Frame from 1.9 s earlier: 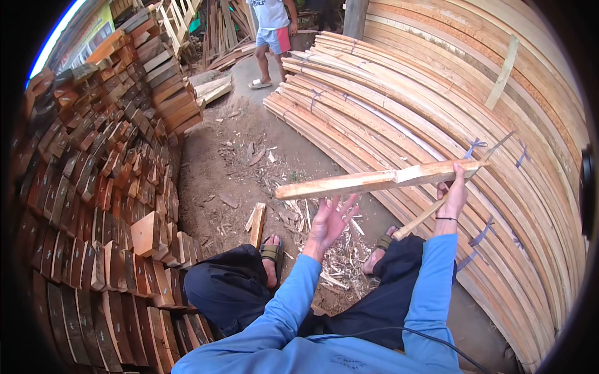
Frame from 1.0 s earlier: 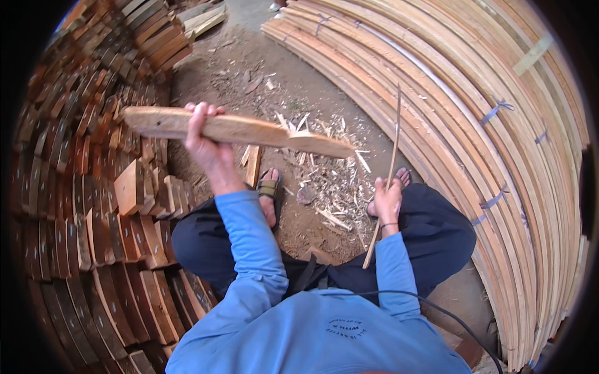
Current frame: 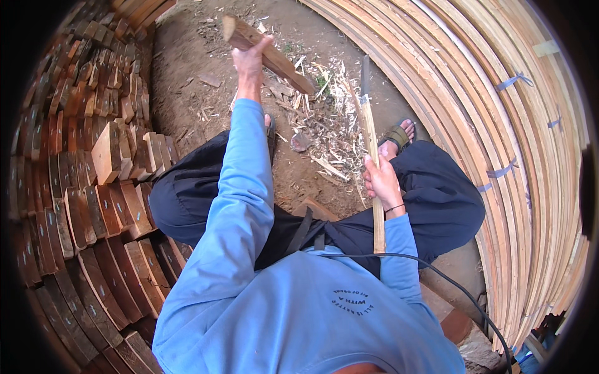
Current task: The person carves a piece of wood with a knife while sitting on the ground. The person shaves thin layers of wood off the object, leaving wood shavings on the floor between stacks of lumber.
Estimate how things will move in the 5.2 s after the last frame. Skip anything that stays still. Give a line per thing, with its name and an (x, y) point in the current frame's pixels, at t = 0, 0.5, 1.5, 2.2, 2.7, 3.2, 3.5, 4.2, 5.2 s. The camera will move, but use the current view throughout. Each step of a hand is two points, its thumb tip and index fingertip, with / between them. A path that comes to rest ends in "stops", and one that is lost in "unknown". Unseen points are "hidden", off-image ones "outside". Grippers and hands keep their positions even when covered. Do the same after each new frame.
long notched wood piece: (270, 56) (267, 58) (275, 64) (272, 64) (267, 70) (277, 63) (288, 60) (269, 63) (265, 68)
long wooden-handled knife: (373, 150) (366, 150) (325, 121) (326, 134) (331, 129) (324, 117) (326, 111) (328, 121) (326, 104)
left hand: (270, 36)/(260, 34) (267, 46)/(257, 40) (267, 50)/(258, 45) (266, 48)/(259, 46) (247, 53)/(247, 56) (273, 52)/(266, 46) (290, 48)/(284, 41) (253, 45)/(245, 43) (248, 53)/(240, 51)
right hand: (367, 158)/(366, 161) (358, 161)/(359, 163) (326, 138)/(331, 139) (322, 140)/(324, 146) (326, 142)/(329, 149) (324, 134)/(328, 135) (327, 129)/(328, 131) (329, 140)/(332, 143) (329, 133)/(332, 134)

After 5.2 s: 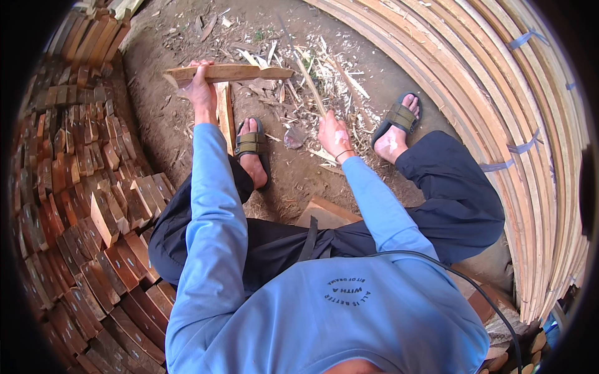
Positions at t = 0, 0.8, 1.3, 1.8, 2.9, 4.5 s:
long notched wood piece: (230, 73) (229, 76) (181, 49) (215, 49) (324, 15) (290, 49)
long wooden-handled knife: (314, 91) (311, 94) (311, 91) (278, 48) (364, 26) (343, 60)
short pale wood block: (226, 116) (226, 116) (226, 116) (226, 116) (282, 63) (307, 88)
left hand: (206, 63)/(197, 65) (205, 67)/(196, 69) (134, 6)/(134, 9) unknown
right hand: (323, 123)/(327, 122) (321, 129)/(325, 127) (311, 116)/(320, 115) (223, 44)/(234, 6) (327, 5)/outside (289, 31)/(291, 6)

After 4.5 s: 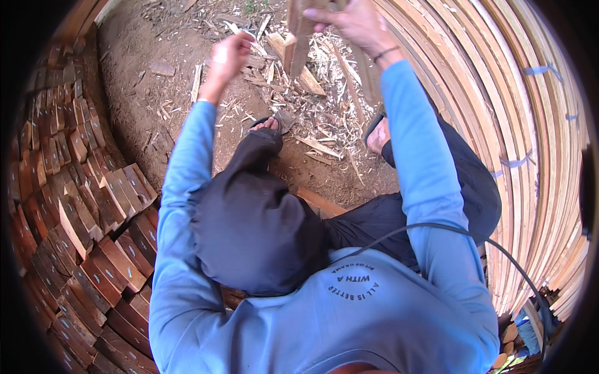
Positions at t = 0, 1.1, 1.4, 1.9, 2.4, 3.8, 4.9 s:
long notched wood piece: (301, 28) (288, 15) (277, 2) (271, 24) (252, 36) (251, 39) (244, 44)
long wooden-handled knife: (363, 51) (329, 14) (363, 61) (334, 120) (327, 117) (323, 119) (328, 117)
left hand: (247, 49)/(255, 40) outside outside outside (208, 2)/(195, 4) (191, 4)/(162, 13) (188, 15)/(180, 17)
right hand: (305, 6)/outside (314, 26)/(318, 19) (365, 70)/(350, 72) (335, 149)/(337, 150) (328, 148)/(332, 146) (324, 152)/(328, 148) (332, 148)/(338, 141)

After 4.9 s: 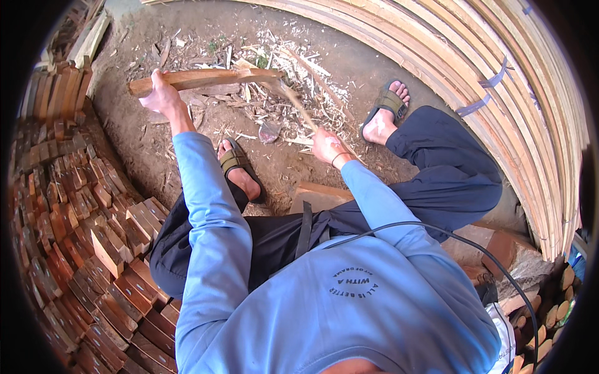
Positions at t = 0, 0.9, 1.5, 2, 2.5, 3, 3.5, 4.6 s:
long wooden-handled knife: (302, 112) (298, 116) (306, 101) (300, 101) (305, 111) (296, 86) (304, 108) (304, 98)
left hand: (155, 73)/(151, 76) (153, 82)/(144, 103) (173, 62)/(167, 64) (170, 72)/(163, 73) (171, 74)/(163, 75) (170, 78)/(163, 80) (169, 81)/(164, 83) (172, 77)/(165, 78)

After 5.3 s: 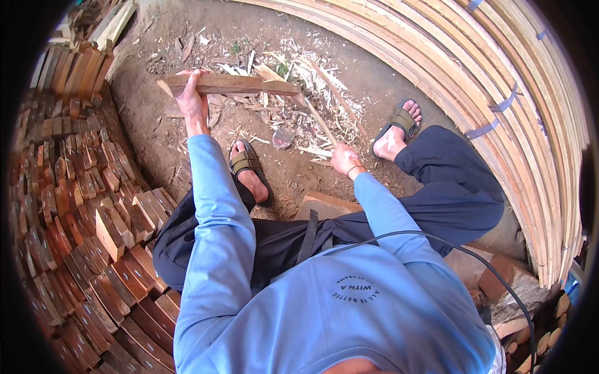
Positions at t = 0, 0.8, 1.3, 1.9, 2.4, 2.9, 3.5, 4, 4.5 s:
long notched wood piece: (230, 85) (232, 86) (232, 87) (228, 84) (229, 83) (234, 77) (237, 71) (232, 75) (233, 74)
long wooden-handled knife: (321, 123) (318, 103) (322, 123) (315, 117) (312, 105) (317, 120) (318, 120) (311, 95) (317, 119)
left hand: (197, 72)/(191, 73) (196, 74)/(190, 75) (198, 75)/(190, 76) (199, 77)/(190, 76) (207, 72)/(197, 70) (213, 66)/(204, 64) (214, 60)/(207, 58) stops
right hand: (331, 146)/(337, 144) (330, 143)/(335, 144) (333, 147)/(338, 151) (325, 138)/(328, 143) (327, 133)/(332, 131) (325, 139)/(330, 141) (326, 143)/(330, 146) (324, 134)/(327, 139) (323, 140)/(329, 145)

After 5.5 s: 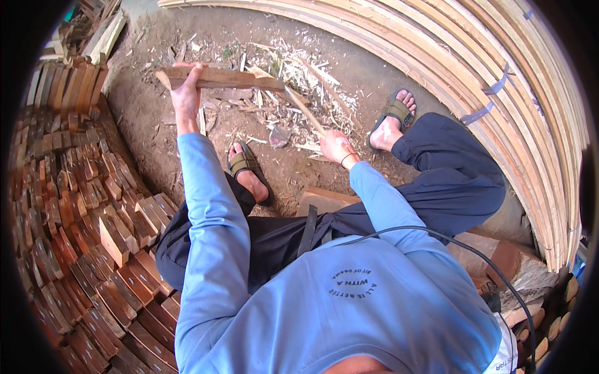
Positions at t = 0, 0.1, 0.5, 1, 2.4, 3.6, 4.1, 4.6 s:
long wooden-handled knife: (308, 114) (303, 93) (309, 106) (303, 98) (311, 87) (313, 110) (314, 103) (313, 112)

